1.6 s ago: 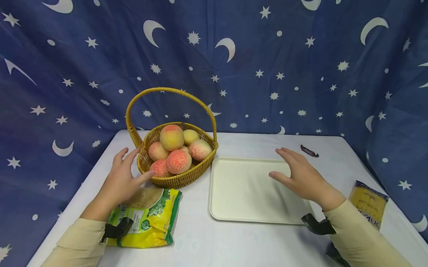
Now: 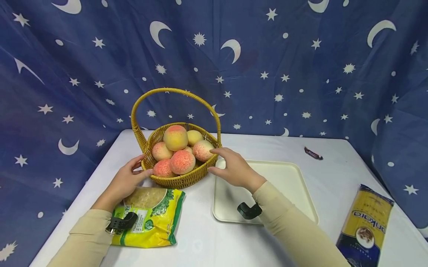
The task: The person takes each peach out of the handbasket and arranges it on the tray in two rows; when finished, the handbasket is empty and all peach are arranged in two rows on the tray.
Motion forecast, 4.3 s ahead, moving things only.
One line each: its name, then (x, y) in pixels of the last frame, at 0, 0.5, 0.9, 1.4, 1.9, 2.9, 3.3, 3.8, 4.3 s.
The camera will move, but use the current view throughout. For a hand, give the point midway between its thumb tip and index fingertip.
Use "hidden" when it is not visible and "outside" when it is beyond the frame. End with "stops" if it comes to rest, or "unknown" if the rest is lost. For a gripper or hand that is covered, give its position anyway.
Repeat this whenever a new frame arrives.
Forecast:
red speckled peach: (183, 162) (183, 162) (182, 162) (182, 162) (186, 160) (227, 160) (232, 161) stops
right hand: (208, 159) (191, 159) (183, 160) (179, 161) (186, 159) (227, 160) (233, 160) stops

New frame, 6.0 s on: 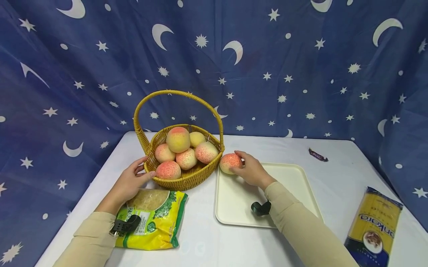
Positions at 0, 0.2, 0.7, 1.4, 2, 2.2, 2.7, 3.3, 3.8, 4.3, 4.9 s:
large yellow peach with red blush: (178, 139) (178, 139) (178, 139) (178, 139) (178, 139) (177, 140) (177, 141) (178, 141) (179, 141) (195, 149) (219, 158)
right hand: (232, 159) (232, 158) (225, 151) (188, 145) (178, 140) (177, 139) (176, 137) (177, 136) (179, 139) (197, 147) (222, 157)

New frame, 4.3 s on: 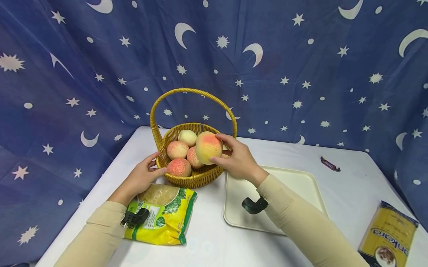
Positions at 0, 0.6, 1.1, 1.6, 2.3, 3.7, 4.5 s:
large yellow peach with red blush: (209, 148) (232, 160) (249, 164) (255, 173) (245, 183) (239, 192) (239, 194)
right hand: (211, 147) (235, 158) (254, 164) (260, 172) (248, 182) (240, 189) (239, 191)

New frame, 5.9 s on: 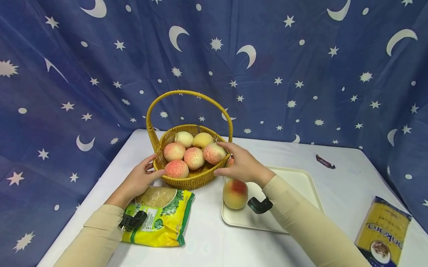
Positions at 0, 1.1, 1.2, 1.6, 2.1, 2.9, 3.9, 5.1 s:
right hand: (215, 156) (208, 150) (207, 150) (207, 151) (206, 151) (209, 150) (209, 152) (208, 147)

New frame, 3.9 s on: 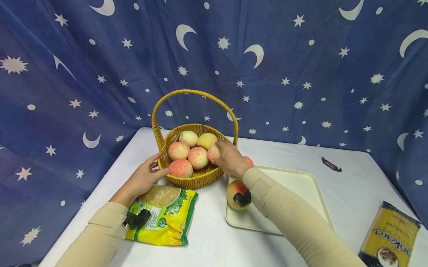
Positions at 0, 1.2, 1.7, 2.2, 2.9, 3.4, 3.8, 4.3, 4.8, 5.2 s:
cream and pink speckled peach: (216, 154) (216, 151) (220, 150) (224, 155) (228, 157) (236, 155) (251, 155) (265, 156) (269, 162) (269, 166)
right hand: (214, 152) (213, 147) (219, 147) (223, 152) (225, 155) (233, 153) (248, 152) (264, 153) (268, 158) (268, 161)

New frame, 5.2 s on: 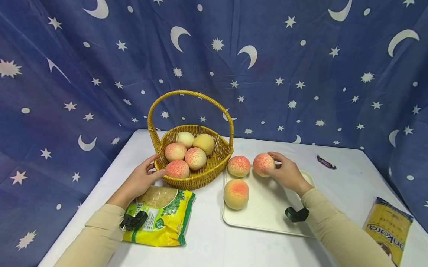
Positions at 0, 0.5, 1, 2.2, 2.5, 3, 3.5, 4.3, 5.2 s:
cream and pink speckled peach: (195, 158) (195, 158) (195, 158) (195, 158) (195, 158) (195, 158) (195, 158) (194, 158) (202, 163)
right hand: (264, 160) (261, 163) (262, 163) (261, 161) (259, 153) (234, 149) (204, 147) (193, 154) (197, 157)

